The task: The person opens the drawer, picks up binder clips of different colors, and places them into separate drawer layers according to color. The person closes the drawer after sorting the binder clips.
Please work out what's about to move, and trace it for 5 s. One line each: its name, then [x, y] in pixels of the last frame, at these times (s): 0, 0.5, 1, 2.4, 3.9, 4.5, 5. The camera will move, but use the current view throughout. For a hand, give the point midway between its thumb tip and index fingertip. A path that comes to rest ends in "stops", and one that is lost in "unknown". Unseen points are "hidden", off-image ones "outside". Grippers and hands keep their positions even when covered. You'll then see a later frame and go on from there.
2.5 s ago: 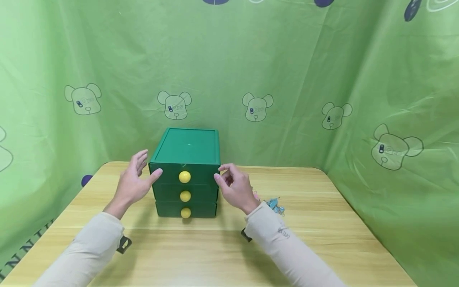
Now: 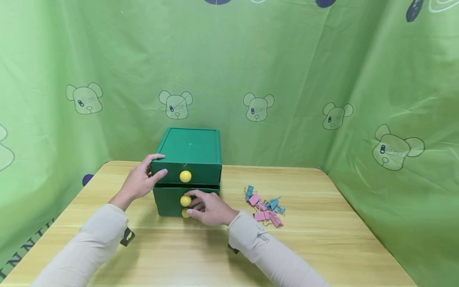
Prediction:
green drawer with yellow knob: [186, 198] [186, 200] [185, 201] [183, 206] [183, 213] stops
right hand: [197, 203] [196, 208] [196, 211] [195, 225] [194, 240] [194, 245] [194, 246]

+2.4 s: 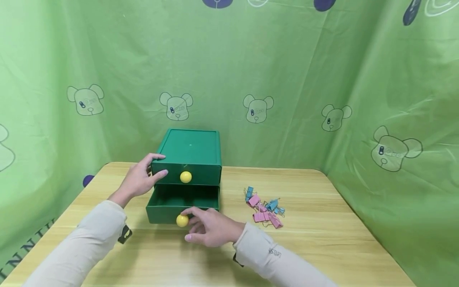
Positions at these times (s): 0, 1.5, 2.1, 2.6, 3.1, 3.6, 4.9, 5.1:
green drawer with yellow knob: [184, 206] [183, 213] stops
right hand: [195, 225] [195, 240] [195, 245] [194, 246] [195, 247] [197, 246] [224, 206] [228, 201]

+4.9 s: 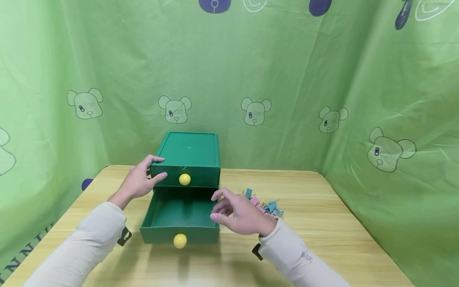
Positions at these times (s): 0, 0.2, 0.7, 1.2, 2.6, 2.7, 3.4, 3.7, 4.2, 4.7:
right hand: [223, 208] [227, 203] [242, 194] [262, 194] [290, 199] [290, 201] [290, 208] stops

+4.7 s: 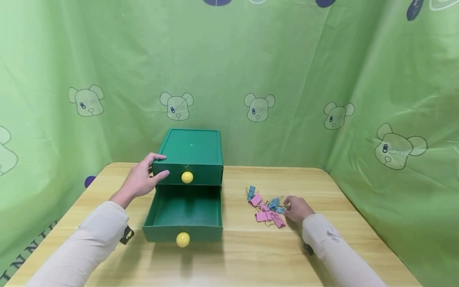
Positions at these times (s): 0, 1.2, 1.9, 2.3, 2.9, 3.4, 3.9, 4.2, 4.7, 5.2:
blue binder clip: [275, 203] [294, 206] [297, 204] [296, 200] [294, 195] [292, 194] [289, 192] [286, 191] [279, 190] [272, 190]
right hand: [295, 208] [302, 209] [303, 204] [302, 202] [300, 198] [298, 196] [295, 195] [292, 193] [287, 191] [282, 191]

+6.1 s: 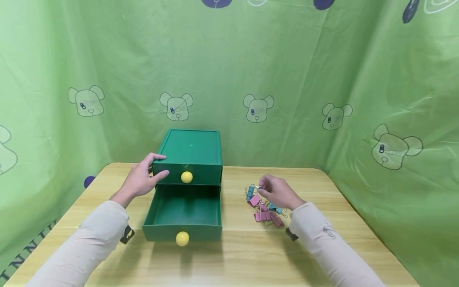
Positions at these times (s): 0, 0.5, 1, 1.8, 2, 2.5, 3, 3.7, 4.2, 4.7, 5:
blue binder clip: [260, 188] [254, 186] [247, 185] [237, 185] [235, 185] [230, 186] [224, 188] [217, 190] [215, 191] [213, 192] [212, 202]
right hand: [270, 189] [264, 189] [258, 188] [249, 187] [246, 186] [241, 187] [235, 188] [230, 190] [228, 192] stops

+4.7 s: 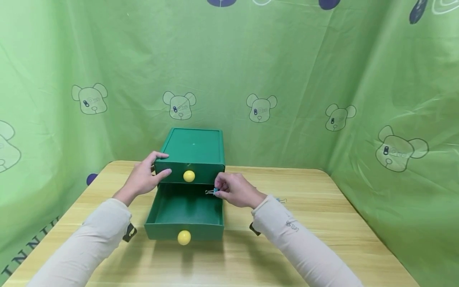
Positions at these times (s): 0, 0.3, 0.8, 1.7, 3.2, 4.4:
blue binder clip: [215, 191] [214, 202] [216, 208] stops
right hand: [228, 192] [227, 192] [233, 190] [249, 181] [267, 185] [263, 187]

